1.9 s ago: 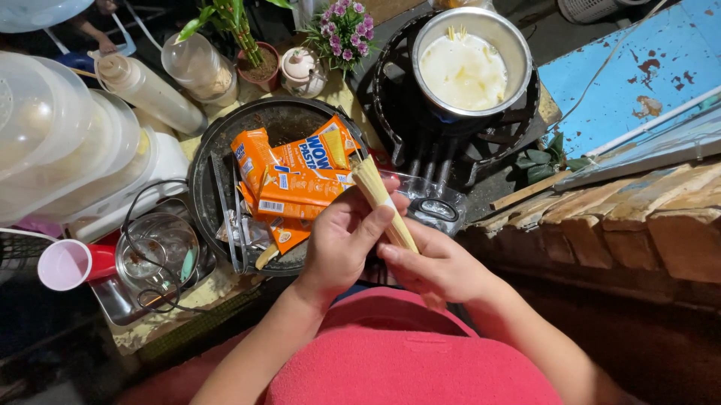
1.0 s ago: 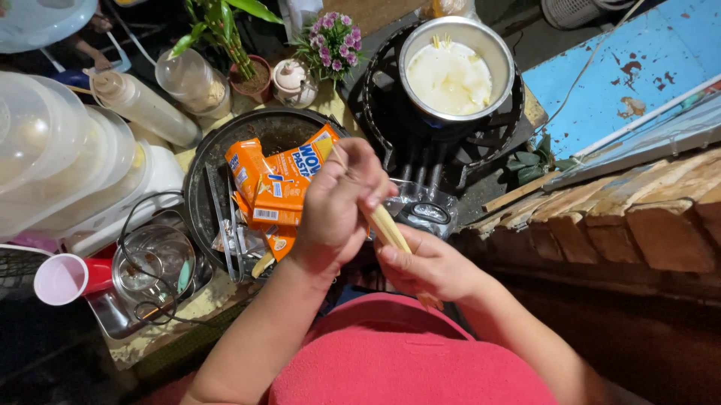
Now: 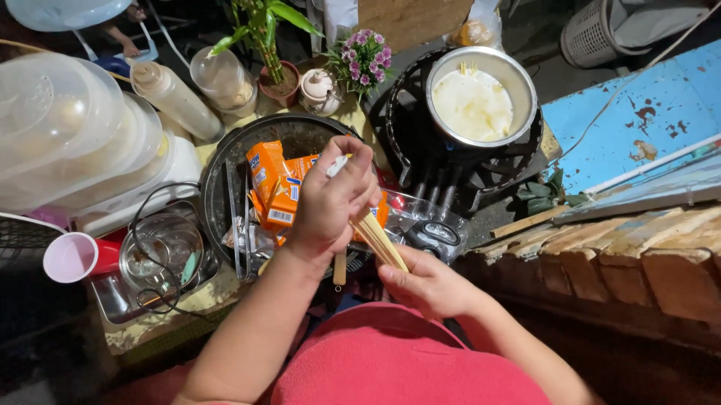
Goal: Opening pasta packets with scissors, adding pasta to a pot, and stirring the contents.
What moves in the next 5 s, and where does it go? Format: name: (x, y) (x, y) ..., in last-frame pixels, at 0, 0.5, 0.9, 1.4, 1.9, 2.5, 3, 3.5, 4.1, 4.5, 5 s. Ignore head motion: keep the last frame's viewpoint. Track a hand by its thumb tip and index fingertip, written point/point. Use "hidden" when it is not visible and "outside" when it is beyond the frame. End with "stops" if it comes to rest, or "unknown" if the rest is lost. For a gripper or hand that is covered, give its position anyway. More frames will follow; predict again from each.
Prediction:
bundle of dry spaghetti: (372, 233) (493, 106) (476, 66) (469, 93) stops
orange pasta packet: (288, 205) (288, 205) (288, 205) (288, 205) (295, 207) (303, 209) (341, 248) (372, 203) (360, 183) (329, 203) (319, 212)
orange pasta packet: hidden hidden hidden hidden hidden hidden (315, 205) (330, 203) (271, 187) (276, 223) (379, 248)
left hand: (364, 147)/(365, 154) (245, 177)/(262, 189) (235, 242)/(248, 251) (227, 238)/(240, 245) (249, 188)/(257, 206) (275, 194)/(285, 191) (287, 196)/(297, 188) (288, 203)/(294, 185) (225, 198)/(239, 186) (217, 234)/(234, 221) (347, 247)/(360, 249)
right hand: (379, 270)/(383, 280) (476, 117)/(477, 128) (473, 82)/(481, 87) (476, 112)/(504, 90) (363, 230)/(365, 186) (365, 236)/(361, 198) (371, 245)/(372, 216) (398, 241)/(414, 213) (390, 226)/(401, 199) (358, 271)/(364, 184) (373, 272)/(399, 224)

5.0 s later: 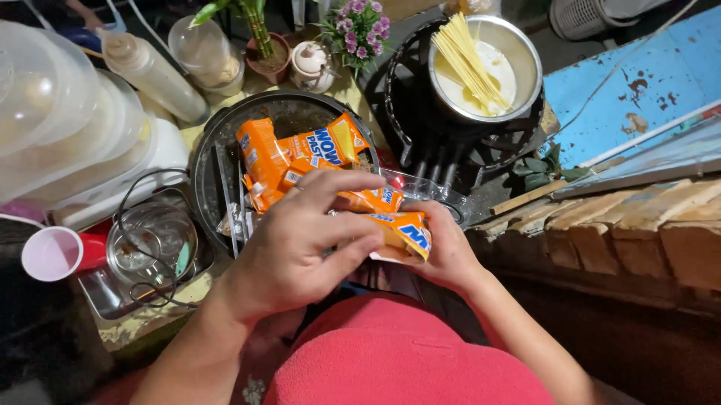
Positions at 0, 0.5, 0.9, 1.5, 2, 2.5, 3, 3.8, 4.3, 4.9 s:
bundle of dry spaghetti: hidden hidden hidden (327, 233) (252, 177) (253, 188) (376, 164) (411, 162) (409, 163) (404, 181)
orange pasta packet: (394, 234) (403, 273) (397, 279) (396, 210) (347, 165) (300, 158) (312, 160) stops
left hand: (375, 238)/(385, 239) (374, 269)/(371, 272) (365, 282)/(362, 288) (293, 248)/(290, 254) (227, 225)/(217, 239) (239, 233)/(228, 252) (353, 211)/(350, 215) (394, 208)/(386, 219) (394, 204)/(387, 216) (387, 227)/(374, 241)
right hand: (383, 258)/(407, 208) (430, 287)/(429, 249) (423, 288)/(410, 253) (422, 238)/(420, 193) (367, 202)/(373, 159) (307, 189)/(319, 135) (364, 153)/(361, 147) (406, 125)/(402, 137) (402, 136)/(398, 148) (445, 77)/(431, 101)

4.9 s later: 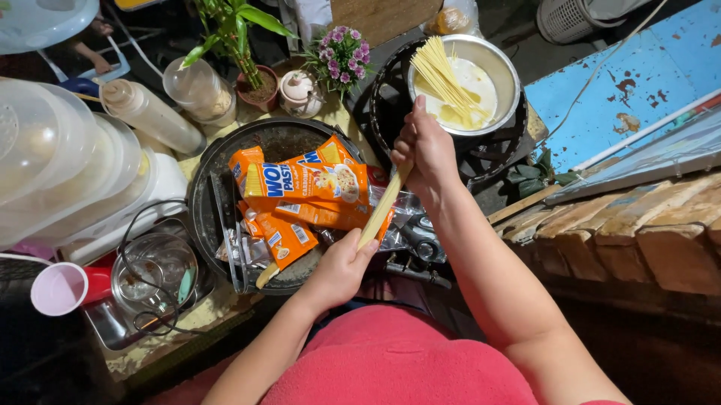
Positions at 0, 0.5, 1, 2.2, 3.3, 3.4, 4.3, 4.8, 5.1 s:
bundle of dry spaghetti: (389, 197) (371, 207) (333, 248) (385, 122) (444, 77) (441, 77) hidden hidden hidden
metal tongs: (229, 232) (229, 232) (229, 232) (229, 232) hidden hidden (222, 224) (266, 156) (422, 90)
left hand: (375, 242)/(365, 257) (367, 241)/(357, 258) (327, 288)/(313, 302) (373, 149)/(362, 158) (427, 52)/(434, 53) (425, 53)/(432, 54) (246, 273)/(227, 270) (264, 220)/(252, 203) (391, 119)/(387, 98)
right hand: (419, 96)/(409, 119) (379, 131)/(377, 148) (380, 92)/(392, 129) (449, 290)/(441, 283) (455, 300)/(448, 292) (452, 295)/(444, 288) (380, 282)/(376, 272) (431, 282)/(423, 273) (455, 293)/(445, 283)

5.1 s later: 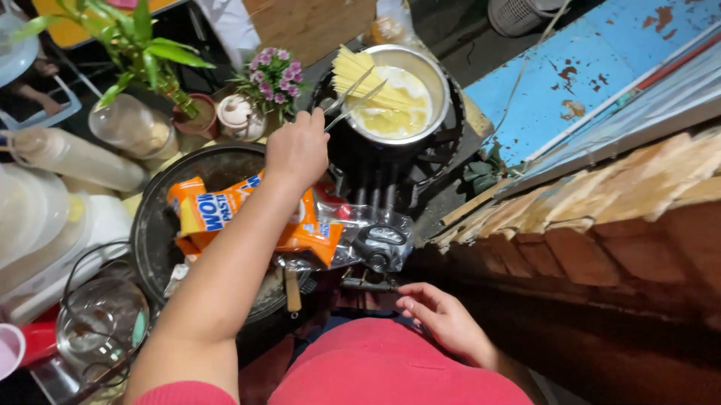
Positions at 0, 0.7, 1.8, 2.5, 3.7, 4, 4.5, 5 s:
metal tongs: (341, 107) (360, 111) (370, 85) (359, 78) (361, 96) (363, 97) (359, 82) (363, 94)
left hand: (325, 137)/(317, 117) (327, 135)/(329, 138) (336, 105)/(336, 115) (330, 90)/(327, 96) (328, 104)/(329, 119) (327, 104)/(324, 110) (326, 94)/(323, 101) (332, 101)/(329, 113)
right hand: (407, 303)/(399, 293) (430, 288)/(421, 282) stops

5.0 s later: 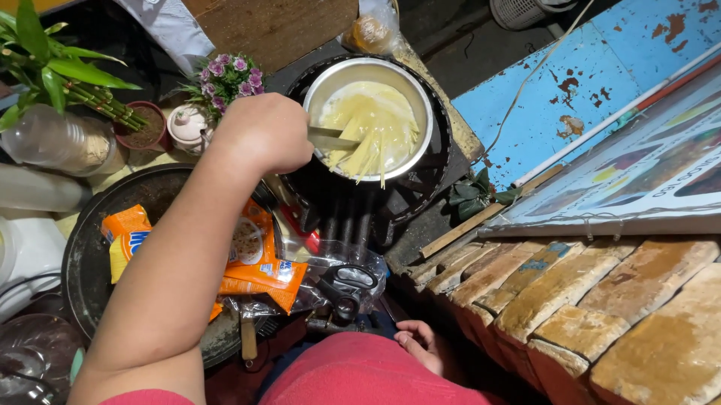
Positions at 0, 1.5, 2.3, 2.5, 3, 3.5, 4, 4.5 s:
metal tongs: (323, 138) (319, 120) (307, 125) (320, 133) (310, 117) (320, 135) (308, 139) (294, 120)
left hand: (287, 142)/(285, 152) (279, 134)/(274, 139) (267, 143)/(271, 148) (284, 143)/(289, 154) (271, 131)/(273, 141) (291, 144)/(290, 150) (263, 139)/(272, 146) (249, 129)/(251, 127)

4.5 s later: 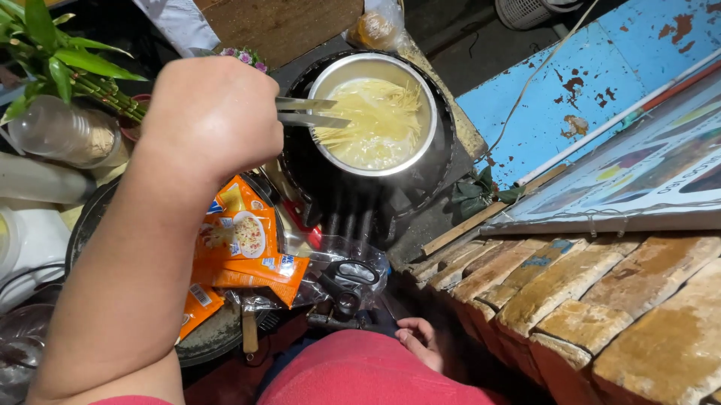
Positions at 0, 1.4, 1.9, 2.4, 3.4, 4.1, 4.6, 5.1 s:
metal tongs: (299, 113) (312, 124) (316, 121) (333, 121) (338, 121) (335, 142) (349, 129) (340, 144)
left hand: (254, 121)/(256, 120) (272, 137)/(270, 141) (280, 134)/(276, 141) (305, 130)/(314, 131) (298, 143)/(302, 146) (303, 154)/(303, 166) (312, 148)/(318, 161) (307, 165)/(313, 176)

